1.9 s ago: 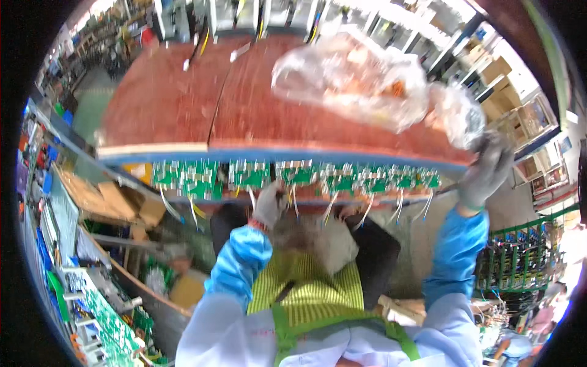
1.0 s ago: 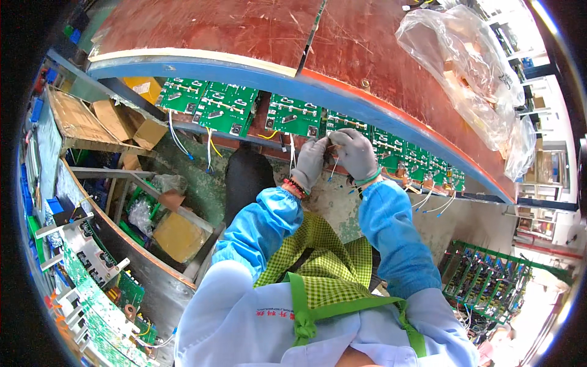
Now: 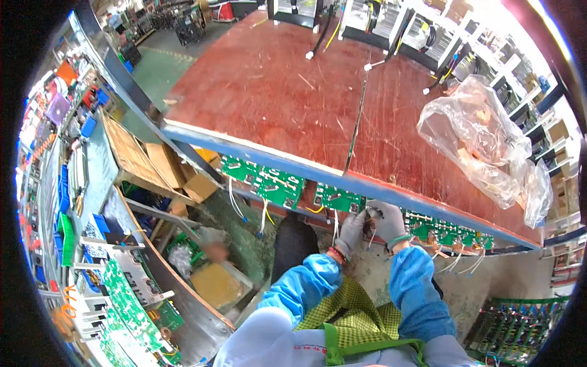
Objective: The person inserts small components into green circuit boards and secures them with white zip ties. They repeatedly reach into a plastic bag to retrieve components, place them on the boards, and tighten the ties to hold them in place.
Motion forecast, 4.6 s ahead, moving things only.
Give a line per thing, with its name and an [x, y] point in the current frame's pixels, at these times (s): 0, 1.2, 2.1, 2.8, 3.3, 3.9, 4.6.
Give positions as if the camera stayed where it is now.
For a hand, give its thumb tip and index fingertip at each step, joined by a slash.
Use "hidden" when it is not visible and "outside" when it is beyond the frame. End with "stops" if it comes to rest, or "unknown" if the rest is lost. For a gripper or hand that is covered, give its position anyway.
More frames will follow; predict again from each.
left hand: [367, 225]/[370, 210] [361, 212]/[370, 214] [360, 214]/[365, 212] [351, 210]/[358, 214] [334, 221]/[338, 216] [336, 218]/[342, 220] [342, 220]/[344, 221]
right hand: [376, 210]/[372, 203] [372, 217]/[372, 209] [376, 218]/[374, 210] [381, 237]/[382, 232] [551, 216]/[553, 208] [496, 155]/[491, 142] [506, 166]/[501, 154]

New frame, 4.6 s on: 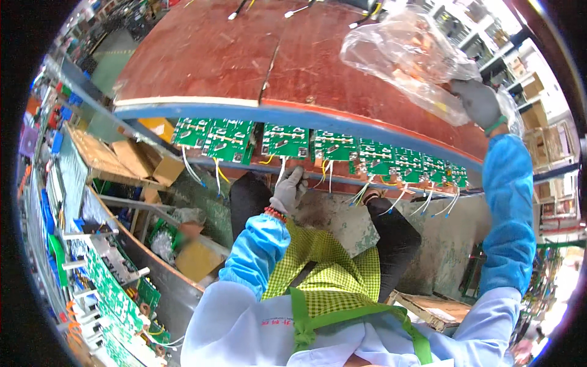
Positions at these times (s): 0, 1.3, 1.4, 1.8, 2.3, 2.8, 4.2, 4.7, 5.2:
flat copper plate: hidden [325, 173] [327, 172] [355, 71] hidden hidden [339, 74] stops
copper connector plate: hidden [302, 153] [303, 152] hidden hidden hidden [325, 172] hidden hidden
left hand: [299, 169]/[301, 170] [262, 154]/[264, 152] [263, 154]/[265, 151] [266, 154]/[269, 149] [266, 153]/[270, 152] [268, 153]/[274, 153] [260, 153]/[267, 149] [260, 149]/[265, 151] [261, 151]/[272, 150]
right hand: [464, 95]/[456, 83] [314, 180]/[319, 166] [316, 178]/[322, 164] [368, 82]/[370, 69] [351, 68]/[347, 60] [362, 57]/[362, 47] [346, 188]/[348, 165] [357, 205]/[356, 184] [266, 157]/[267, 154]

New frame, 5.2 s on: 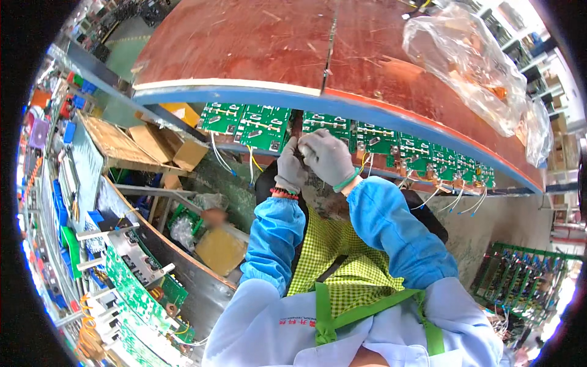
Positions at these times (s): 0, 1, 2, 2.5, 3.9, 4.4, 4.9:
copper connector plate: hidden [345, 137] [358, 138] [356, 153] [378, 159] [353, 153] [349, 152]
left hand: [295, 139]/[307, 139] [303, 142]/[299, 136] [344, 148]/[349, 149] [347, 167]/[349, 161] [341, 148]/[348, 150] [340, 149]/[349, 147] [345, 146]/[344, 142]
right hand: [304, 147]/[305, 144] [354, 137]/[354, 132] [368, 140]/[366, 134] [359, 156]/[360, 147] [385, 151]/[386, 146] [362, 148]/[357, 142] [353, 155]/[350, 148]

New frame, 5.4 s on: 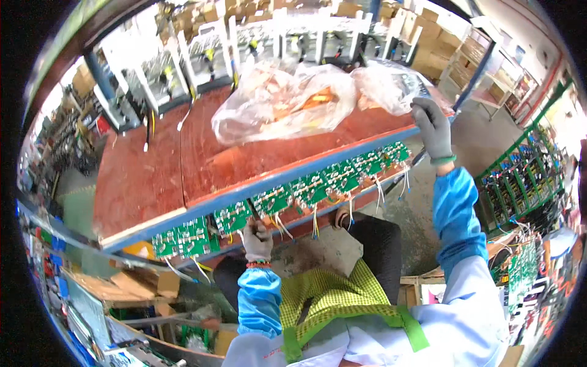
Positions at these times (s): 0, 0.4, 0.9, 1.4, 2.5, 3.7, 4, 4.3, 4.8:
right hand: [415, 112]/[412, 104] [410, 107]/[408, 104] [413, 105]/[413, 98] [419, 99]/[420, 93] [360, 163]/[358, 153] [258, 216]/[254, 215] [254, 212]/[247, 210] [257, 219]/[249, 217] [259, 217]/[253, 216]

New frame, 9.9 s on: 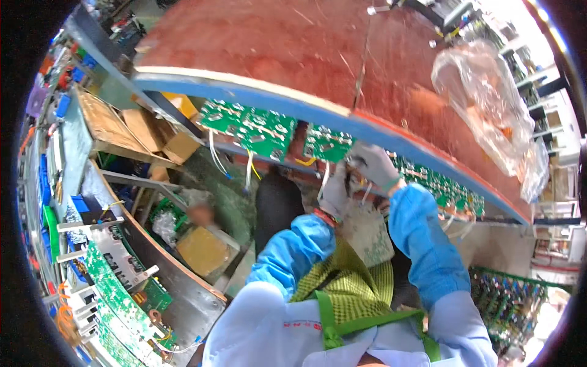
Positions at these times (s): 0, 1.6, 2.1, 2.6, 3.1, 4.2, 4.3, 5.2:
left hand: [343, 162]/[351, 159] [344, 163]/[354, 165] [348, 165]/[351, 162] [332, 160]/[340, 164] [329, 197]/[334, 195] [273, 165]/[276, 162] [274, 166]/[274, 160] [286, 160]/[291, 158]
right hand: [358, 161]/[355, 155] [360, 159]/[359, 149] [357, 161]/[356, 158] [397, 205]/[399, 195] [513, 234]/[512, 228] [548, 166]/[550, 160] [545, 166]/[546, 159] [533, 163]/[532, 154]

